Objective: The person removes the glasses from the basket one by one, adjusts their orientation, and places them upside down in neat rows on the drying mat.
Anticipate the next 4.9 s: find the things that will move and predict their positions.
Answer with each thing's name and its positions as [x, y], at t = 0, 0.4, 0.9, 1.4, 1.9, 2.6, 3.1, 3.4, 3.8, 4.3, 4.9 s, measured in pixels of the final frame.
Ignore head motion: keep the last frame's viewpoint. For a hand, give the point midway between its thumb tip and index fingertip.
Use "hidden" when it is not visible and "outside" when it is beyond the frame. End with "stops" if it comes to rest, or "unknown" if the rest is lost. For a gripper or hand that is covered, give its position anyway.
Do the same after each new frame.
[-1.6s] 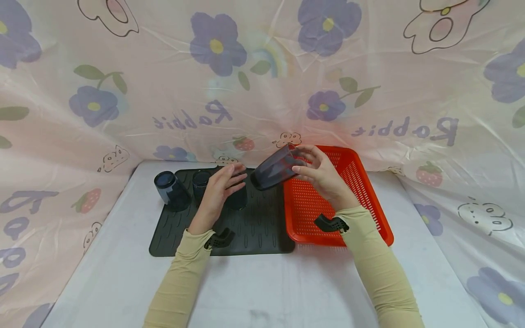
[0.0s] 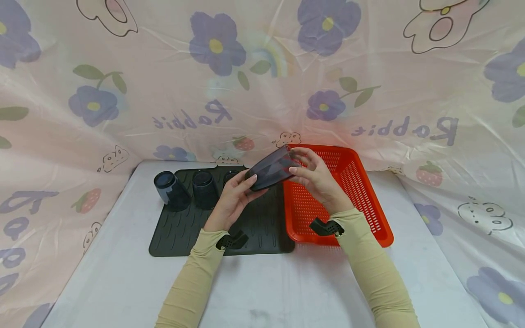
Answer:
dark translucent drinking glass: [270, 169] [269, 170] [268, 171] [265, 171] [259, 169] [255, 170] [255, 172] [256, 174] [256, 176] [259, 177] [262, 183]
left hand: [259, 173] [258, 174] [254, 173] [249, 169] [242, 166] [238, 166] [242, 165] [245, 166] [250, 166] [256, 168] [265, 174]
right hand: [293, 158] [293, 159] [293, 164] [290, 169] [292, 168] [305, 167] [316, 168] [321, 167] [325, 167] stops

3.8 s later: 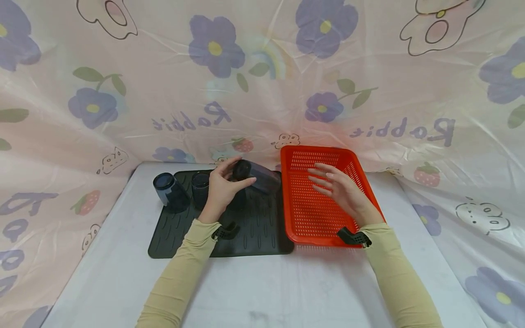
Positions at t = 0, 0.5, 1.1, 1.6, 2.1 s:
dark translucent drinking glass: [255, 177] [258, 178] [261, 184] [264, 189] [266, 190]
left hand: [249, 167] [255, 169] [264, 175] [269, 179] [271, 181]

